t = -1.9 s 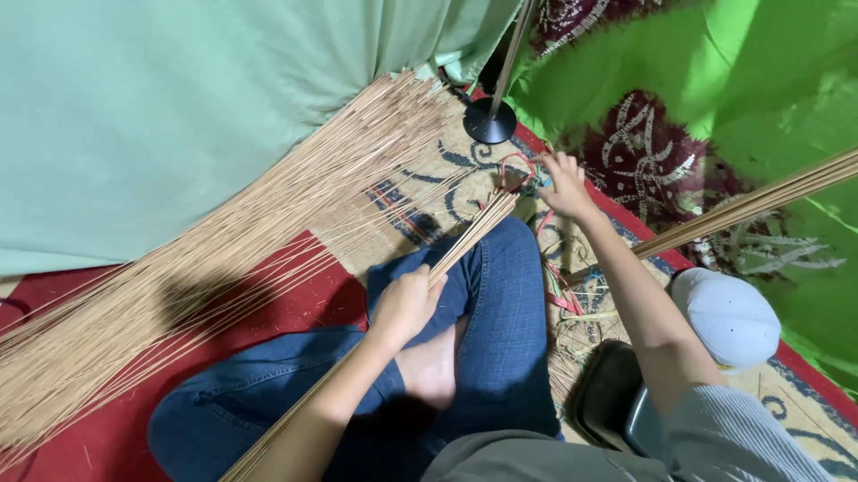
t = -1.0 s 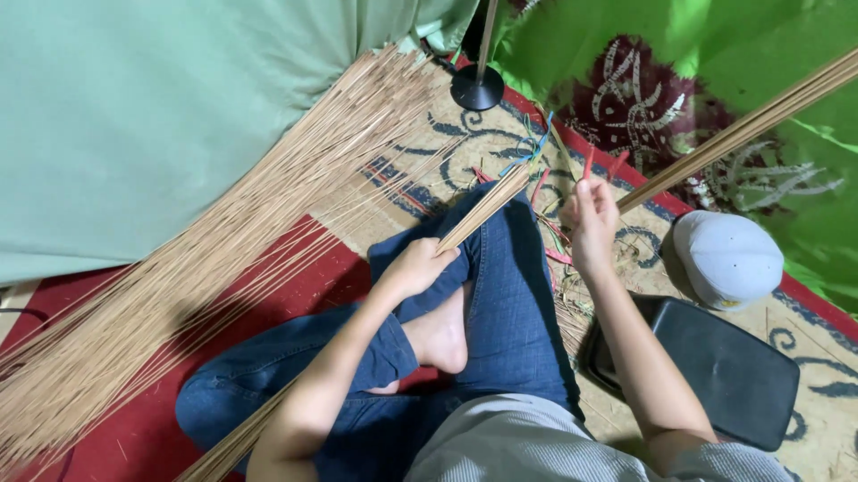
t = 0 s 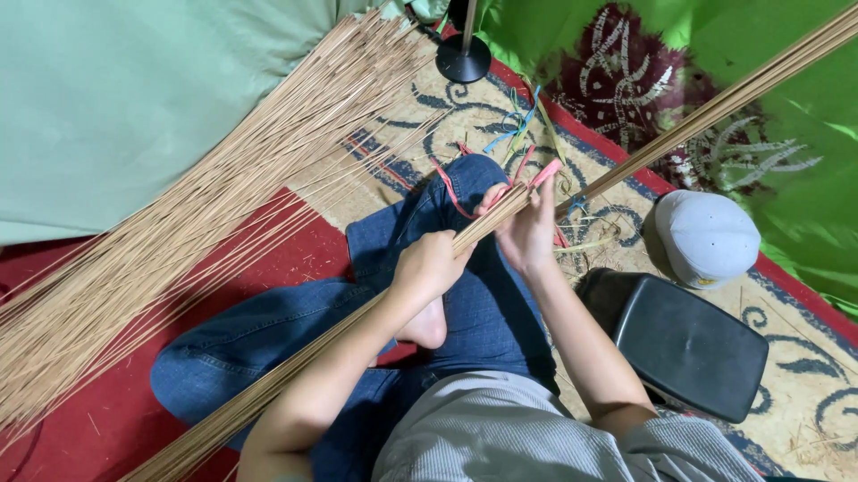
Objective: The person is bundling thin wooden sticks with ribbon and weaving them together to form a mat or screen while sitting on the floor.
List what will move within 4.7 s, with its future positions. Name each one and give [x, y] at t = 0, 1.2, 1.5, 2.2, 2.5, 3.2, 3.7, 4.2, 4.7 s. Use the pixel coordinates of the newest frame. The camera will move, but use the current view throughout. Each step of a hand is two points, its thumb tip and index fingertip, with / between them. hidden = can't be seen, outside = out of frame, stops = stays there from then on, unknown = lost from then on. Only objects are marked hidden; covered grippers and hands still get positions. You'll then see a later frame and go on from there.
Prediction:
bundle of thin wooden sticks: [322, 344] [307, 352] [298, 358] [286, 361] [285, 364] [279, 364] [273, 371] [284, 380] [281, 361]
red ribbon: [503, 204] [503, 174] [494, 191] [432, 209] [421, 214] [401, 226] [416, 242] [433, 257] [404, 227]
left hand: [471, 251]/[459, 251] [462, 248]/[438, 255] [459, 248]/[437, 258] [438, 223]/[415, 250] [435, 225]/[419, 258] [413, 218]/[411, 255] [401, 219]/[408, 248] [430, 256]/[429, 288] [390, 210]/[398, 243]
right hand: [553, 181]/[513, 192] [505, 201]/[512, 167] [513, 187]/[492, 170] [444, 227]/[442, 242] [435, 237]/[439, 252] [433, 239]/[430, 240] [438, 260]/[432, 253] [435, 228]/[429, 217] [422, 253]/[427, 259]

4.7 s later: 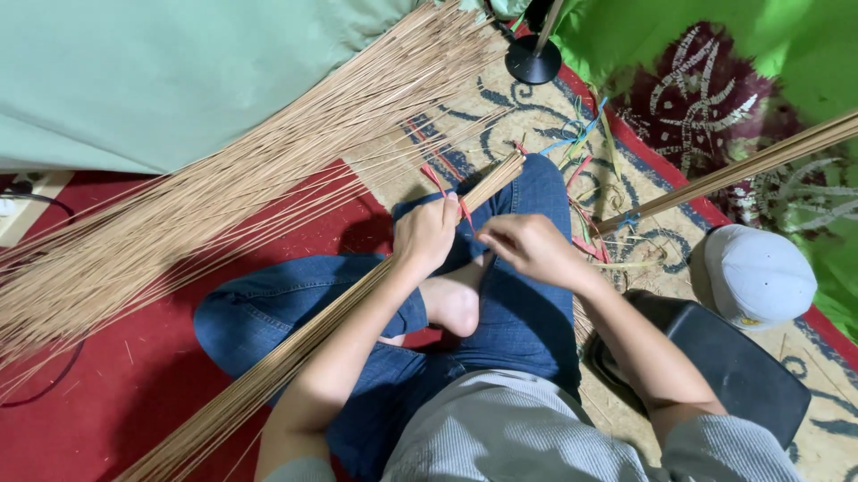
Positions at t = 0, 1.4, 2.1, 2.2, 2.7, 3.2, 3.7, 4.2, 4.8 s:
red ribbon: [464, 212] [476, 223] [480, 209] [489, 209] [501, 207] stops
left hand: [452, 193]/[451, 228] [476, 220]/[471, 221] [490, 212]/[491, 209] [482, 216]/[491, 197] [490, 222]/[495, 217] [502, 216]/[497, 216] [496, 215]/[489, 213] [493, 222]/[488, 216] [499, 219]/[485, 223]
right hand: [480, 239]/[482, 246] [480, 222]/[480, 229] [482, 221]/[479, 222] [491, 213]/[483, 217] [498, 215]/[499, 226] [498, 213]/[509, 230] [500, 218]/[500, 211] [502, 217]/[501, 225] [503, 217]/[500, 217]

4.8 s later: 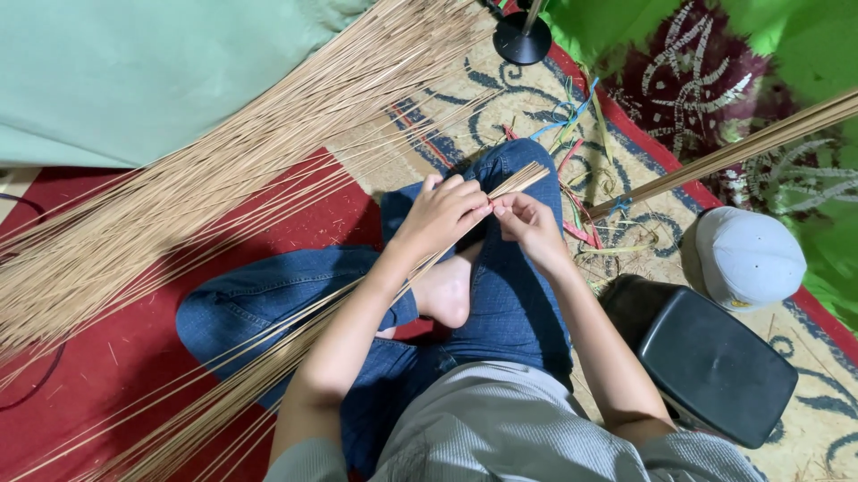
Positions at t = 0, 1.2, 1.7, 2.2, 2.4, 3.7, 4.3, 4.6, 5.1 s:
bundle of thin wooden sticks: [324, 321] [388, 336] [388, 338] [364, 340] [370, 341] [386, 328] [395, 327] stops
red ribbon: [491, 202] [511, 235] [510, 228] [508, 211] [512, 211] [514, 212] [516, 212] [513, 209] [518, 218]
left hand: [491, 209]/[477, 214] [508, 241]/[487, 247] [503, 238]/[482, 246] [500, 206]/[495, 213] [509, 216]/[507, 214] [512, 209]/[511, 218] [519, 228]/[514, 217] [508, 214]/[510, 214] [519, 218]/[510, 222]
right hand: [495, 206]/[492, 206] [562, 207]/[562, 196] [566, 193]/[566, 184] [543, 210]/[528, 208] [523, 192]/[518, 193] [515, 218]/[522, 214] [517, 220]/[520, 215] [514, 220]/[515, 212] [519, 221]/[524, 210]

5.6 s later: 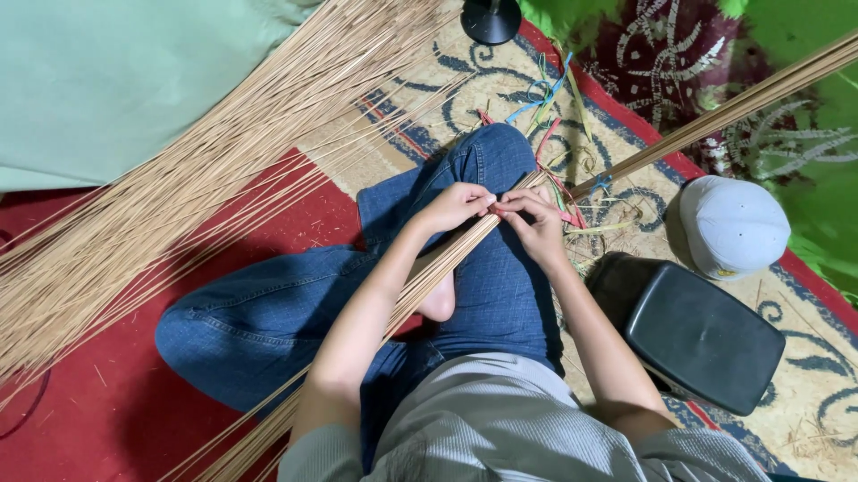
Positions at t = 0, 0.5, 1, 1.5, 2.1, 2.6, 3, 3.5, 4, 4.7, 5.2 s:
bundle of thin wooden sticks: [386, 325] [388, 322] [386, 320] [391, 321] [384, 324] [380, 328] [381, 328] [376, 330] [371, 336] [382, 340] [374, 273]
red ribbon: [495, 209] [492, 209] [500, 202] [499, 207] [490, 211] [492, 210] [492, 209] [493, 208] [490, 207] [493, 218] [541, 231]
left hand: [490, 199]/[494, 209] [492, 217]/[496, 207] [498, 209]/[493, 204] [496, 209]/[490, 207] [494, 217]/[494, 210] [492, 211]/[494, 206] [493, 217]/[493, 211] [485, 218]/[481, 218] [485, 220]/[478, 219] [482, 257]/[465, 240] [474, 256]/[502, 224]
right hand: [499, 212]/[497, 207] [496, 213]/[500, 206] [506, 208]/[508, 203] [507, 206]/[509, 214] [500, 211]/[497, 209] [495, 213]/[496, 209] [497, 209]/[499, 205] [508, 202]/[508, 199] [512, 198]/[510, 196] [529, 194]/[535, 152] [540, 211]/[557, 222]

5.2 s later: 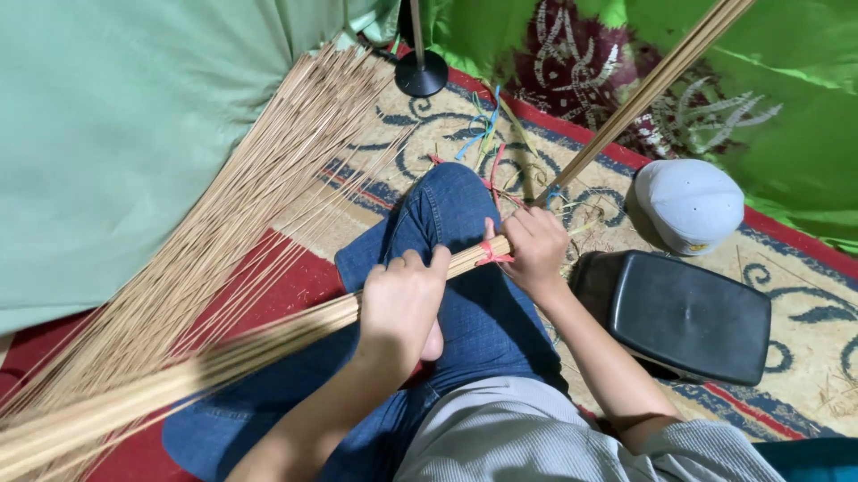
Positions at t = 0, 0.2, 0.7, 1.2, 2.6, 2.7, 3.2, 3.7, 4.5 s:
bundle of thin wooden sticks: [295, 331] [354, 250] outside [805, 39] [608, 194] stops
red ribbon: [488, 253] [543, 226] [576, 220] [579, 210] [575, 197] stops
single thin wooden stick: hidden hidden hidden hidden hidden hidden hidden [207, 308] [101, 474]
left hand: [419, 291]/[436, 256] [434, 284]/[449, 247] [747, 81]/[727, 76] [692, 139]/[683, 118] [267, 284]/[258, 269] [273, 284]/[266, 271] [271, 272]/[269, 265] [244, 275]/[240, 288] [105, 472]/outside
right hand: [485, 235]/[504, 240] [536, 199]/[541, 229] [542, 208]/[548, 210] [566, 206]/[581, 197] [497, 160]/[519, 139] [418, 162]/[416, 143] [347, 189]/[342, 190] [354, 189]/[354, 184] [447, 204]/[465, 188]

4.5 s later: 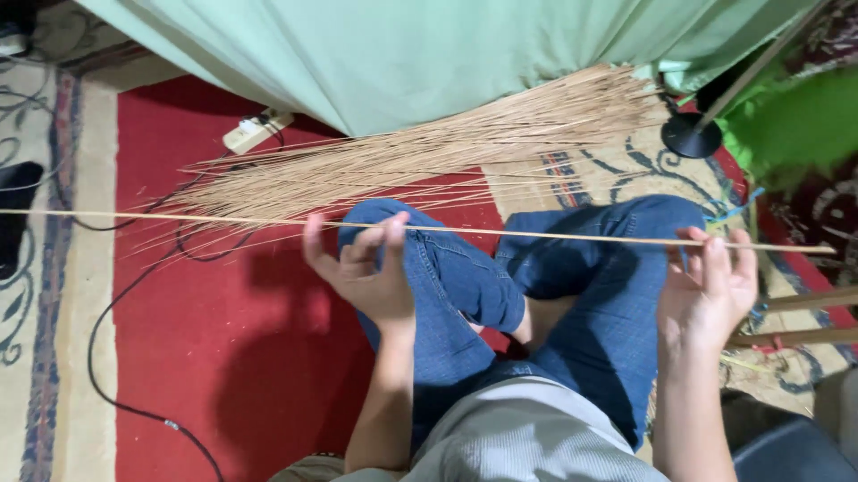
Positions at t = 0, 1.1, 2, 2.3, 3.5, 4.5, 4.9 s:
single thin wooden stick: [375, 225] [420, 223] [427, 230] [433, 228] [429, 242] [445, 248] [445, 248]
left hand: [398, 222]/[359, 226] [507, 233]/[514, 233] [506, 236]/[511, 234] [504, 230]/[510, 226] [500, 239]/[506, 234] [517, 251]/[522, 248] [515, 251]/[521, 249]
right hand: [713, 239]/[734, 239] [665, 266]/[666, 258] [697, 261]/[679, 252] [680, 259]/[681, 244] [679, 268]/[697, 250] [686, 276]/[677, 273] [692, 280]/[674, 274]

